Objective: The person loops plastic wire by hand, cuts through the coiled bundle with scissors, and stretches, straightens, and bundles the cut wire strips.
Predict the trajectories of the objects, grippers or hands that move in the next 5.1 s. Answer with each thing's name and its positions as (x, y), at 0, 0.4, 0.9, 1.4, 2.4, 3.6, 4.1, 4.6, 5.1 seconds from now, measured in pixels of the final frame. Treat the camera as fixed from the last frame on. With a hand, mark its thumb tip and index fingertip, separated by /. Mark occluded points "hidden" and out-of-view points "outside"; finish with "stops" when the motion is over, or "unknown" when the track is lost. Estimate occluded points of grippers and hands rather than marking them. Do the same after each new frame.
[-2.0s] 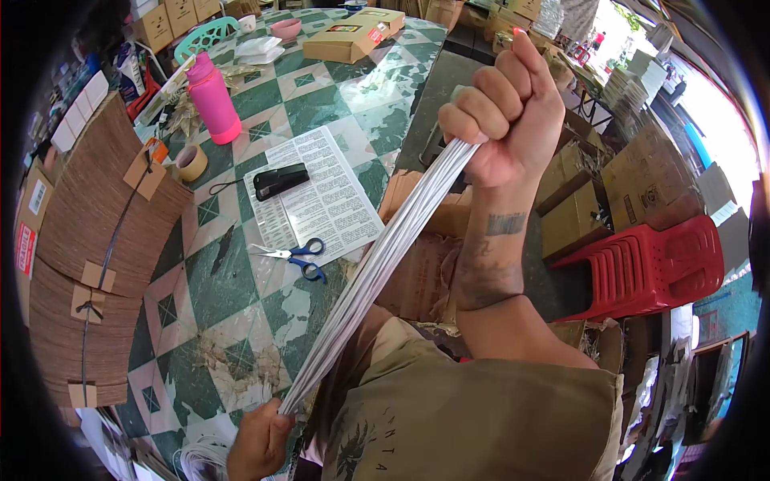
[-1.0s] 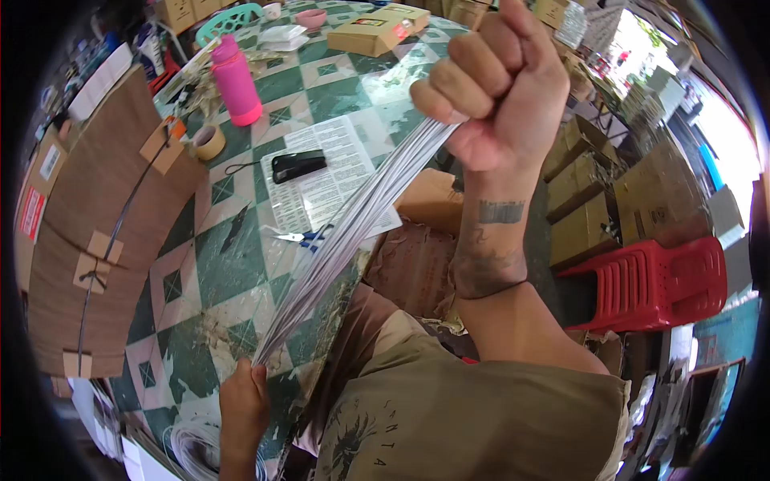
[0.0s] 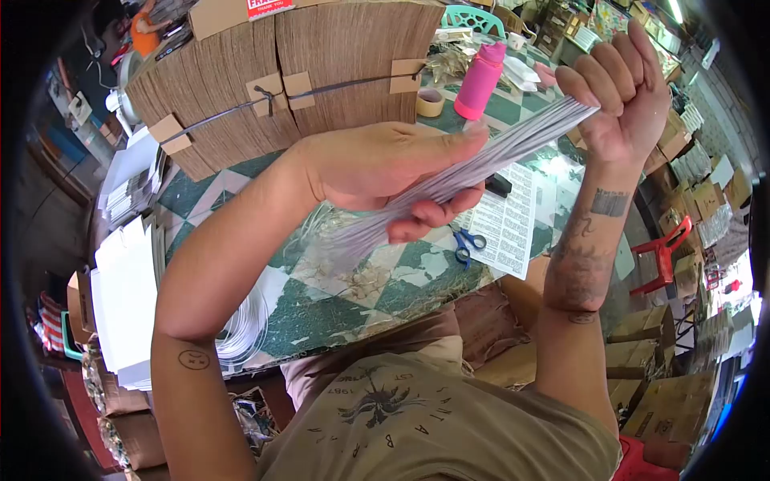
large bundle of white wire strips: (481, 162) (496, 125) (455, 154) (460, 181) (434, 208) (383, 134) (277, 205) (300, 187) (280, 235)
coil of white plastic wire: (241, 322) (241, 322) (241, 322) (241, 322) (241, 322) (241, 322) (212, 311) (180, 246) (201, 258)
left hand: (488, 148)/(446, 209) (479, 141)/(423, 191) (420, 173)/(351, 203) (396, 199)/(341, 207) (311, 231)/(296, 223) (411, 199)/(409, 227) (261, 347)/(223, 319) (214, 276)/(187, 247) (339, 301)/(328, 257)
right hand: (629, 30)/(645, 90) (626, 45)/(634, 96) (648, 86)/(648, 136) (650, 125)/(649, 173) (622, 151)/(620, 192) (373, 288)/(373, 282) (328, 276)/(340, 290) (336, 267)/(344, 289) (316, 304)/(313, 303)

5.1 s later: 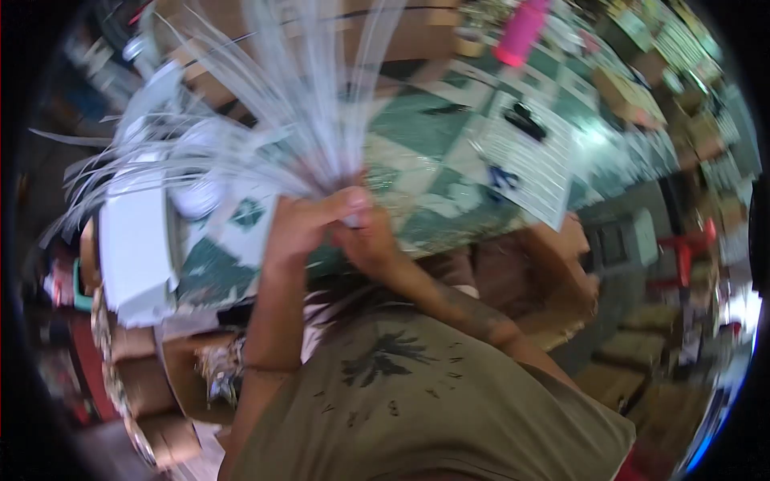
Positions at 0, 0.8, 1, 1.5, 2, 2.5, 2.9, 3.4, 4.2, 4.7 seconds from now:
large bundle of white wire strips: (301, 138) (318, 152) (293, 158) (278, 195) (285, 200) (219, 251) (239, 258) (247, 274) (277, 231) (270, 195)
left hand: (360, 207)/(352, 162) (204, 45)/(231, 5) (189, 68)/(210, 45) (132, 134)/(154, 115) (191, 140)/(203, 178) (288, 202)/(290, 237) (333, 216)/(326, 251) (324, 213)/(322, 247) (207, 182)/(227, 228) (258, 90)/(285, 123)
right hand: (333, 222)/(329, 222) (367, 215)/(377, 207) (360, 215)/(373, 213) (351, 220)/(352, 220) (348, 217)/(350, 222) (338, 229)/(338, 229) (333, 230)/(334, 230) (336, 230)/(345, 234) (327, 239)/(328, 237) (340, 226)/(347, 226)

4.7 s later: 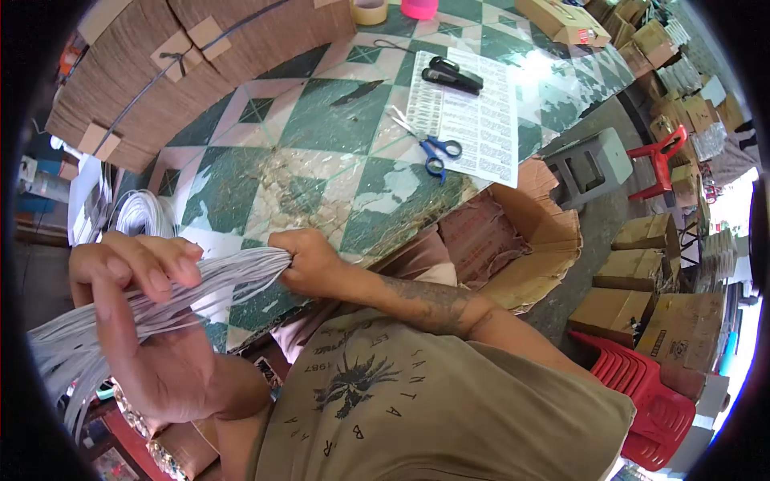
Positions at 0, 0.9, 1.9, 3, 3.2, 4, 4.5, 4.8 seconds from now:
large bundle of white wire strips: (180, 295) (260, 381) (259, 126) (289, 102) (300, 96) (279, 113) stops
smaller bundle of white wire strips: hidden hidden hidden hidden hidden (293, 72) (281, 77) (275, 58)
left hand: (87, 280)/(121, 293) (202, 424)/(232, 434) (214, 120)/(226, 119) (283, 103)/(285, 97) (287, 100)/(290, 94) (279, 87)/(279, 85) (284, 95)/(272, 92) (268, 75)/(259, 80)
right hand: (276, 266)/(283, 264) (294, 319)/(299, 317) (377, 78)/(387, 71) (377, 65)/(375, 63) (370, 61)/(368, 55) (364, 55)/(357, 49) (358, 47)/(352, 37) (355, 25)/(354, 16)

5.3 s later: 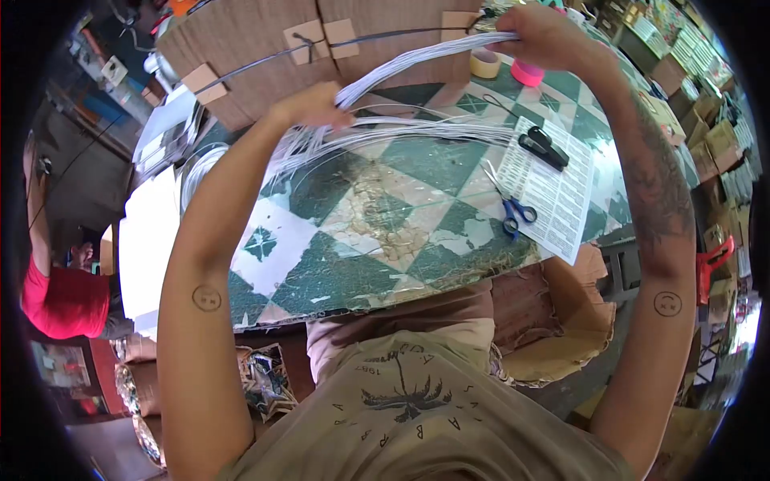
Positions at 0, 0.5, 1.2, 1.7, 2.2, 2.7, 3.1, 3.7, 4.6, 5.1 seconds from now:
smaller bundle of white wire strips: (379, 75) (411, 37) (371, 58) (351, 91) (269, 176) (251, 193) (247, 207) (228, 232) (246, 328) (267, 310)
left hand: (348, 119)/(341, 119) (327, 155)/(332, 151) (487, 144)/(492, 82) (474, 158)/(464, 166) (401, 180)/(394, 216) (335, 174)/(339, 226) (324, 175)/(332, 229) (326, 208)/(327, 250) (270, 291)/(288, 332) (258, 289)/(272, 327)
right hand: (492, 44)/(509, 46) (659, 5)/(678, 18) (426, 203)/(422, 221) (397, 235)/(400, 244) (384, 240)/(388, 248) (360, 238)/(365, 243) (345, 240)/(353, 243) (333, 258)/(334, 262) (367, 336)/(361, 307) (360, 343)/(357, 315)

